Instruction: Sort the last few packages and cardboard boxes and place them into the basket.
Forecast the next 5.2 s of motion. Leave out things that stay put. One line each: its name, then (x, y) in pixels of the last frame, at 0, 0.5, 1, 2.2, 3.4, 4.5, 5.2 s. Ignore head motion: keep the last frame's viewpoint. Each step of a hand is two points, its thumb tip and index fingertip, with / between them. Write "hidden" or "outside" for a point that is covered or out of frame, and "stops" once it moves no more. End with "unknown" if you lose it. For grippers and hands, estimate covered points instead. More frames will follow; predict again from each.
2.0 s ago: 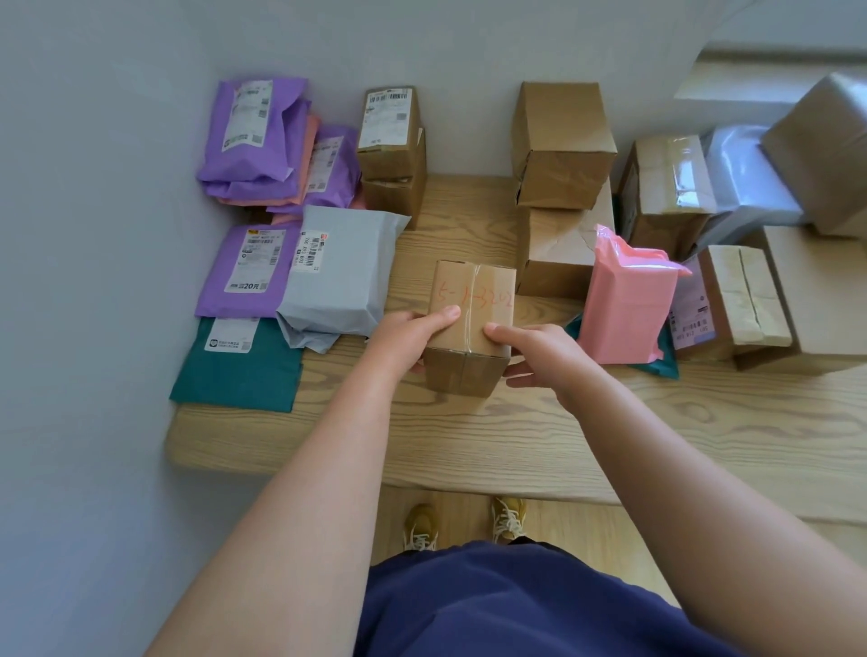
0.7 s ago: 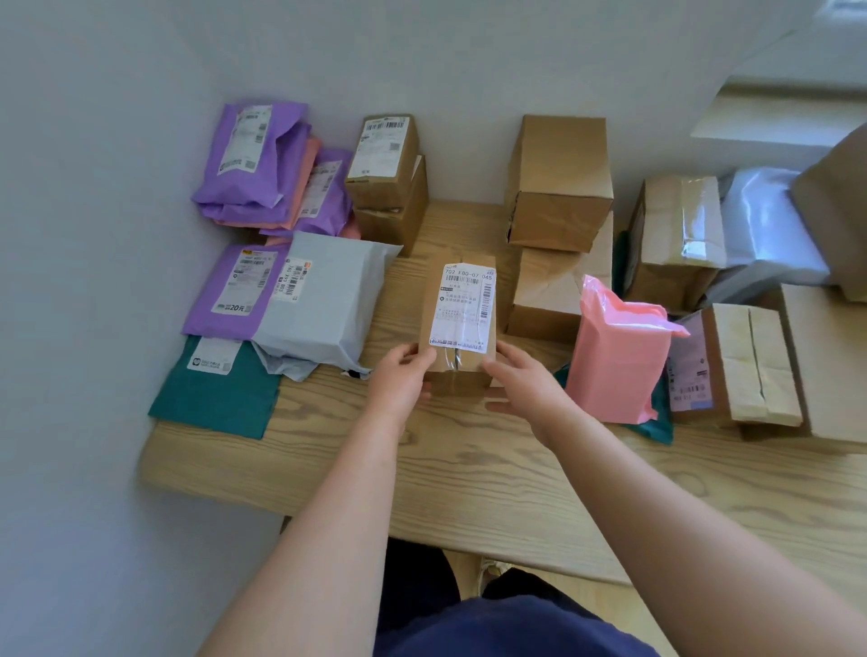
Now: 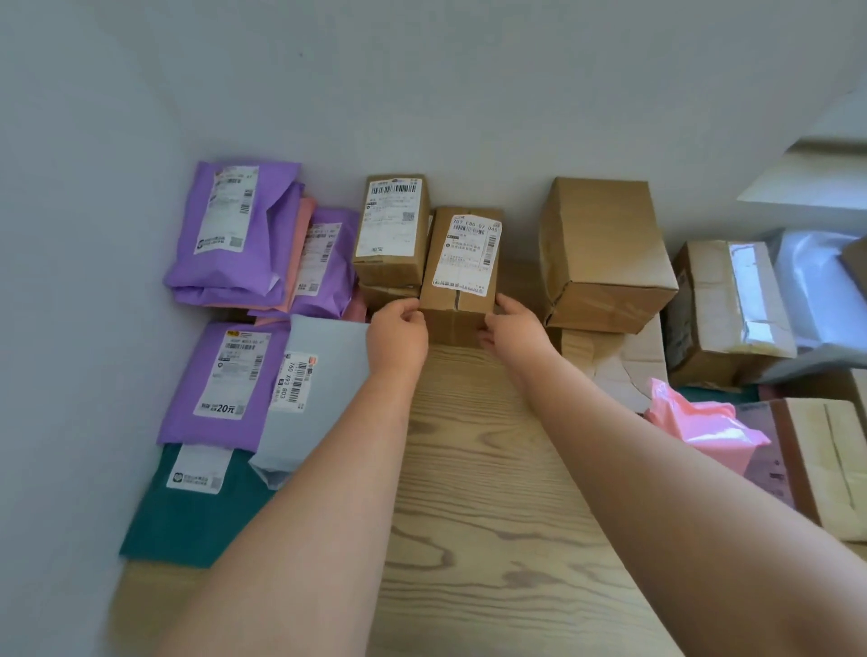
dented cardboard box: (606, 253) (606, 253) (600, 254) (503, 456) (491, 516) (506, 543) (508, 532)
left hand: (415, 315)/(417, 302) (414, 307)/(426, 293) (565, 276)/(547, 283) (512, 510)/(467, 454) (481, 546)/(466, 530) (489, 541)/(489, 528) (503, 510)/(478, 485)
right hand: (488, 322)/(483, 293) (498, 309)/(503, 285) (669, 273)/(679, 264) (565, 498)/(557, 479) (512, 552)/(520, 525) (517, 539)/(538, 510) (543, 513)/(548, 487)

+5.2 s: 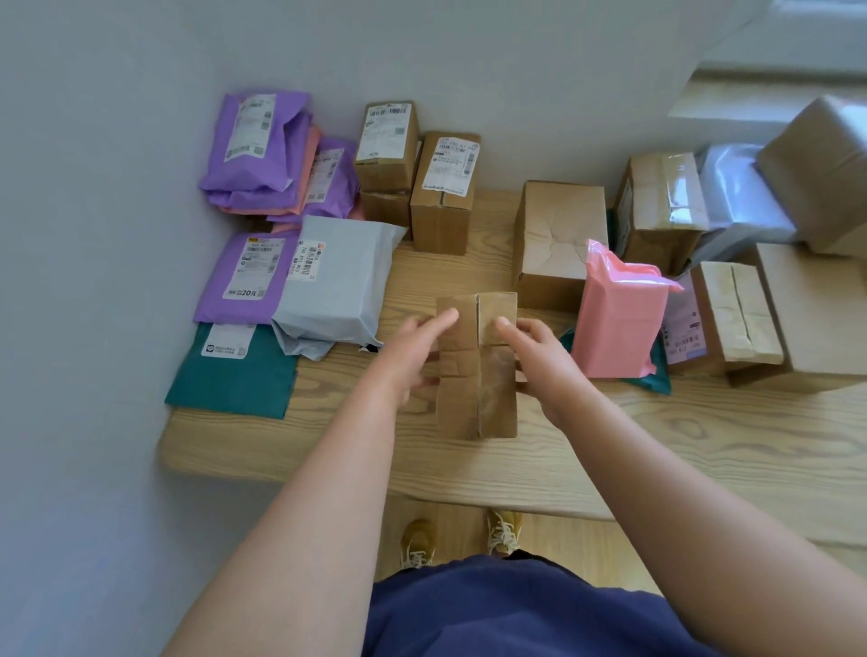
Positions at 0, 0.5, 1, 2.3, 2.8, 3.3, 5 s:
dented cardboard box: (477, 364) (475, 337) (474, 333) (498, 385) (650, 464) outside outside
left hand: (465, 308)/(451, 318) (459, 319)/(440, 313) (442, 270)/(444, 301) (469, 378)/(461, 390) (629, 464)/(612, 451) outside outside
right hand: (497, 317)/(507, 322) (490, 325)/(504, 321) (519, 290)/(511, 317) (543, 406)/(529, 400) (709, 475)/(651, 463) outside outside

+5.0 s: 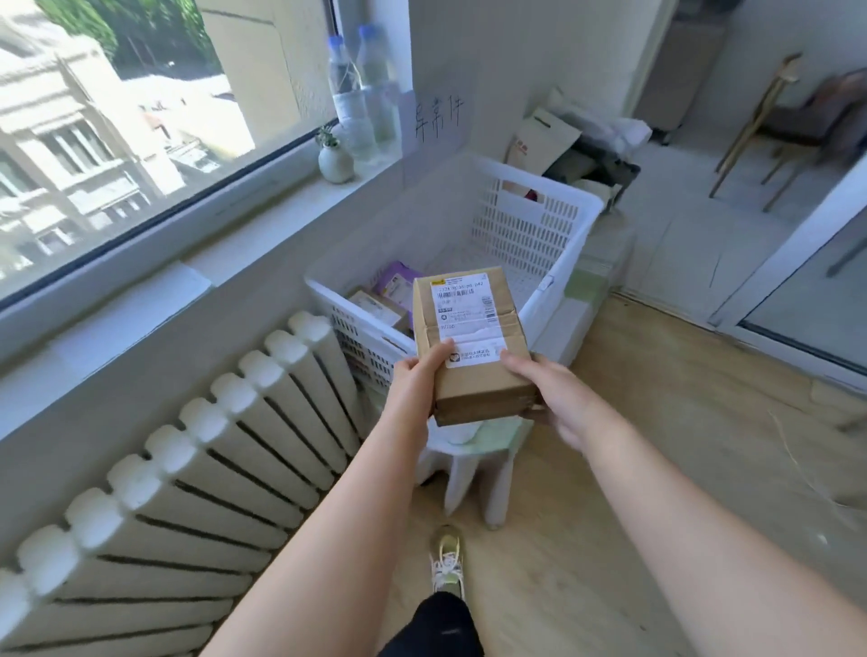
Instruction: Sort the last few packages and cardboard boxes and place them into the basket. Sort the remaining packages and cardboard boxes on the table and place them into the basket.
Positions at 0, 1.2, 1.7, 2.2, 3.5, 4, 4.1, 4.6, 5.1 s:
dented cardboard box: (471, 341) (456, 335) (446, 359) (446, 361) hidden hidden hidden hidden hidden
right hand: (497, 351)/(494, 355) (461, 327)/(471, 338) (473, 347)/(464, 353) (464, 344)/(443, 344) outside unknown

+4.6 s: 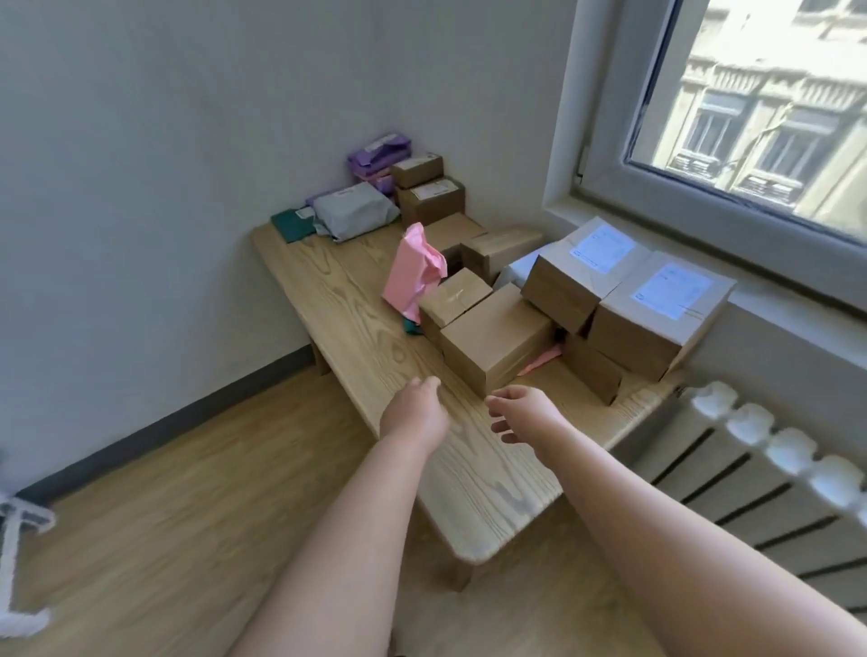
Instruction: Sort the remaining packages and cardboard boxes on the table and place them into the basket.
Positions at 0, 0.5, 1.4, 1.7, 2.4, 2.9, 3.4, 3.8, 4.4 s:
large cardboard box with yellow-marked label: (661, 312) (661, 312) (662, 315) (671, 314) (670, 333) (515, 434) (487, 453) (489, 456) (476, 468)
left hand: (435, 399)/(436, 372) (498, 299)/(511, 283) (623, 290)/(631, 279) (633, 277)/(647, 267) (627, 300)/(619, 299) (486, 395)/(497, 383) (460, 428)/(465, 411) (460, 403)/(452, 438) (449, 439)/(441, 429)
right hand: (492, 399)/(487, 402) (533, 323)/(531, 323) (682, 309)/(687, 332) (691, 307)/(688, 319) (687, 349)/(681, 356) (502, 448)/(499, 443) (477, 441)/(488, 452) (485, 451)/(492, 458) (484, 460)/(489, 469)

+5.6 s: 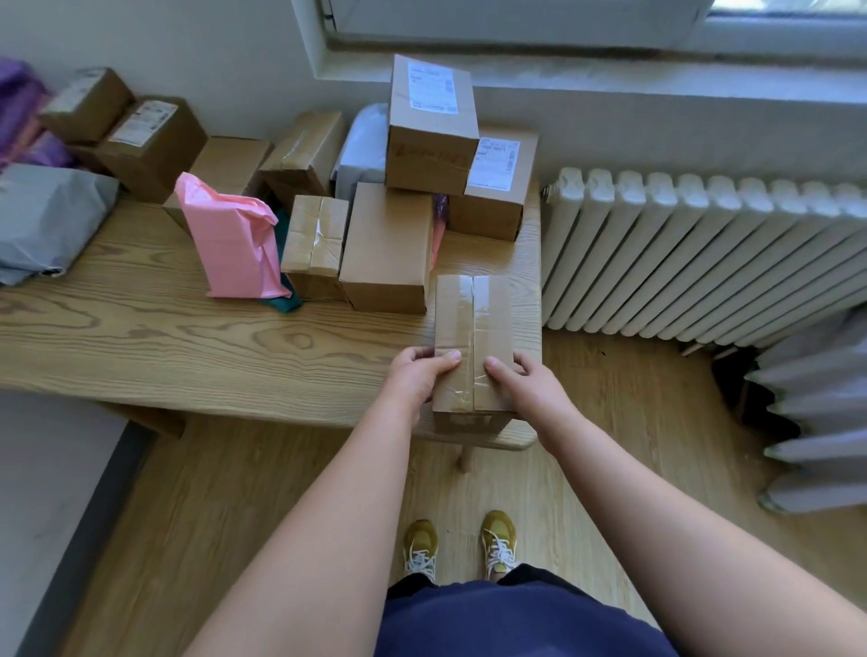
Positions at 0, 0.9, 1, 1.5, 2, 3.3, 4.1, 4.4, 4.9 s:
large cardboard box with yellow-marked label: (473, 351) (476, 311) (480, 331) (486, 338) (509, 338) (474, 367) (518, 343) (521, 306) (358, 285)
left hand: (461, 358)/(443, 352) (426, 332)/(437, 319) (426, 301)/(444, 325) (471, 314)/(466, 324) (464, 367)/(449, 380) (467, 367)/(435, 383) (488, 299)/(481, 348) (491, 290)/(489, 314) (309, 315)/(318, 299)
right hand: (486, 356)/(492, 355) (529, 345)/(515, 336) (531, 331)/(514, 341) (515, 321)/(516, 330) (586, 350)/(574, 344) (506, 377)/(517, 362) (557, 307)/(548, 341) (568, 296)/(552, 307) (384, 302)/(376, 275)

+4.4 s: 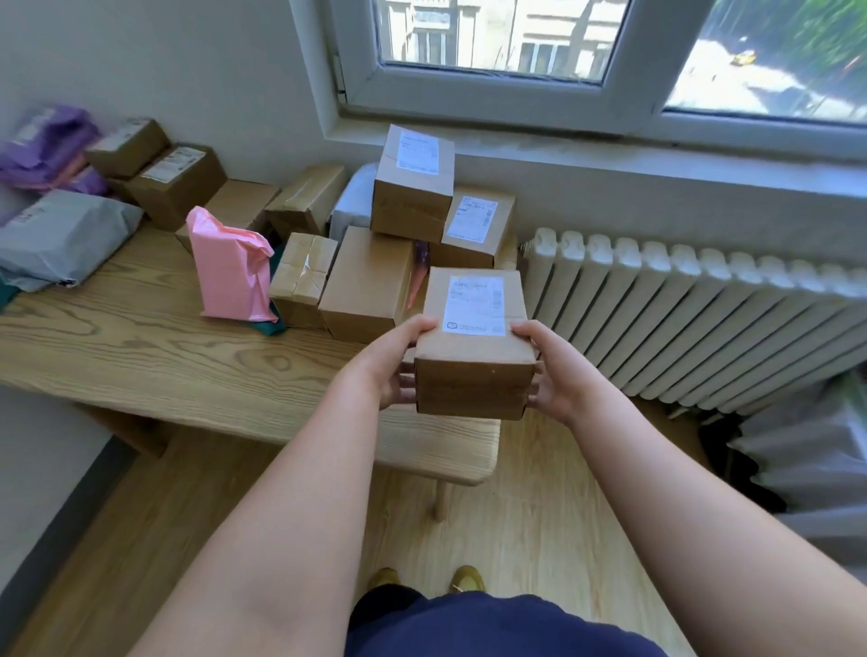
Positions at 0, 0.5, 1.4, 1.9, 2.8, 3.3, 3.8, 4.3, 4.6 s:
large cardboard box with yellow-marked label: (474, 341) (327, 309) (97, 253) (128, 262) (113, 233) stops
pink plastic mailer package: (232, 268) (232, 268) (232, 268) (232, 268) (232, 268) (227, 270) (203, 279) (159, 272) (132, 258)
left hand: (440, 322)/(442, 345) (269, 327)/(288, 319) (24, 243)/(41, 256) (72, 252)/(74, 256) (82, 226)/(98, 213) (187, 255)/(195, 247) (178, 257)/(184, 261) (122, 230)/(139, 257) (111, 239)/(116, 256)
right hand: (509, 331)/(498, 342) (338, 322)/(339, 300) (80, 246)/(102, 258) (109, 238)/(135, 256) (136, 243)/(151, 236) (228, 267)/(266, 259) (206, 263)/(213, 268) (168, 272)/(174, 245) (132, 264)/(113, 231)

